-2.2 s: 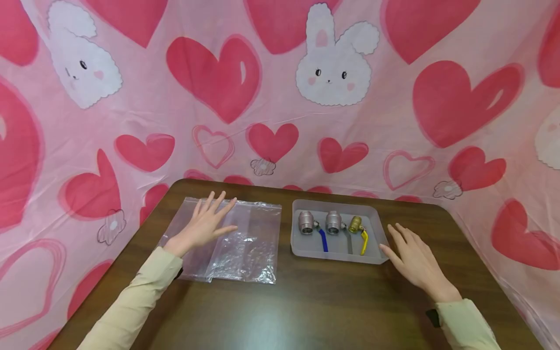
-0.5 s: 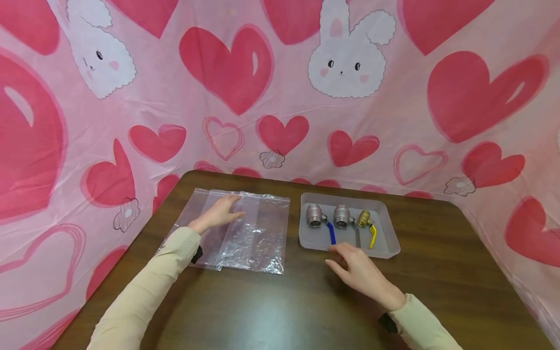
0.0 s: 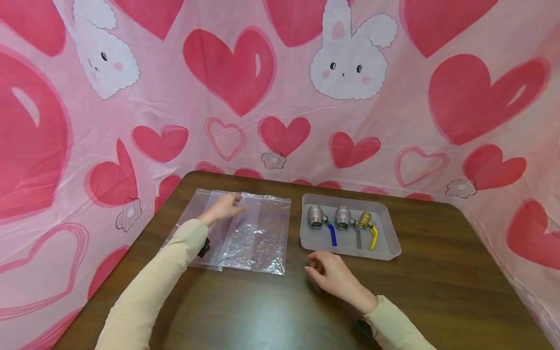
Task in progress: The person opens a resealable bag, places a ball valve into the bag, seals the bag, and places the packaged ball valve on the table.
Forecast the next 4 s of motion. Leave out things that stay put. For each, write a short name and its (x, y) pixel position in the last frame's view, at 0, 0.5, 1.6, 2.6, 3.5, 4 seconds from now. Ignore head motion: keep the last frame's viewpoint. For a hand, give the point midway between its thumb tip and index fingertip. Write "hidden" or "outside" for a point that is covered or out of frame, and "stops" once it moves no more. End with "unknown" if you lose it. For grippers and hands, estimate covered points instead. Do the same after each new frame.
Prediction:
right hand: (307, 267) (294, 264) (283, 260) (275, 259) (279, 262) (280, 266)

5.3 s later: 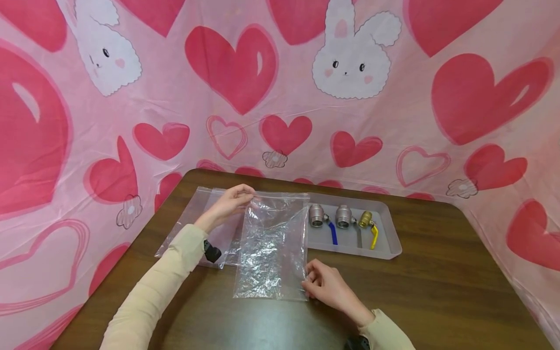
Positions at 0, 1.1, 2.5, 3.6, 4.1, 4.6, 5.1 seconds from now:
clear resealable plastic bag: (275, 245) (294, 262) (301, 285) stops
left hand: (253, 196) (270, 206) (287, 230) (291, 234) (292, 236) stops
right hand: (303, 283) (329, 272) (342, 239) (333, 245) stops

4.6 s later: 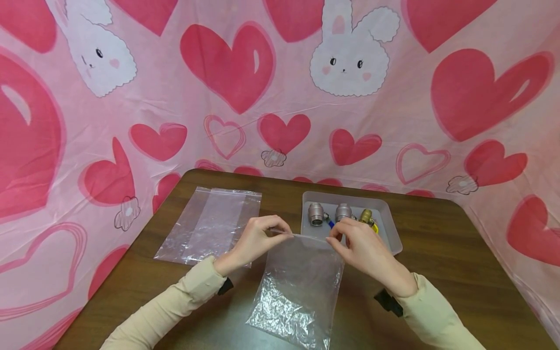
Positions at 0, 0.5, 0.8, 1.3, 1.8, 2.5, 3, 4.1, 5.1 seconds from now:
left hand: (292, 238) (293, 239) (294, 239) (297, 239) (302, 243) (302, 242) (303, 243) (305, 245) (304, 249)
right hand: (329, 244) (329, 246) (328, 246) (326, 246) (325, 246) (320, 244) (318, 245) stops

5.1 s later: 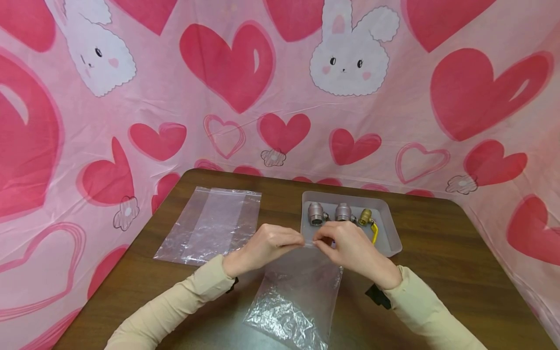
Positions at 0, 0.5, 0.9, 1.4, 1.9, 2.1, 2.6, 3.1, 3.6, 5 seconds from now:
right hand: (314, 247) (315, 247) (316, 247) (316, 244) (313, 246) (313, 246) (313, 243) (311, 249) (312, 253) (328, 248)

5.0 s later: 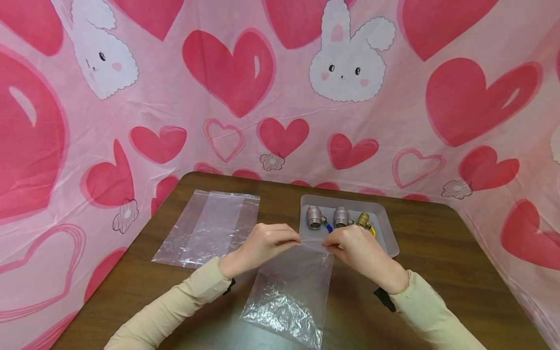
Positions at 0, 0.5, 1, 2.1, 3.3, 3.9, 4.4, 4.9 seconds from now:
clear resealable plastic bag: (291, 288) (290, 288) (291, 288) (298, 284) (300, 283) (300, 282) (295, 278) (303, 282)
left hand: (301, 246) (299, 245) (299, 254) (293, 251) (290, 256) (292, 246) (294, 251) (300, 248)
right hand: (327, 250) (327, 250) (329, 250) (334, 247) (338, 243) (334, 247) stops

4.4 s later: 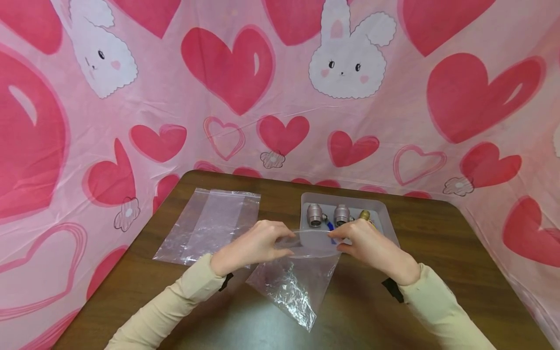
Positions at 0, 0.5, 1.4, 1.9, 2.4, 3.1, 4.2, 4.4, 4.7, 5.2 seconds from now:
clear resealable plastic bag: (296, 275) (303, 279) (304, 284) stops
right hand: (334, 246) (335, 245) (342, 227) (367, 215) (374, 218) (374, 222) (373, 228) stops

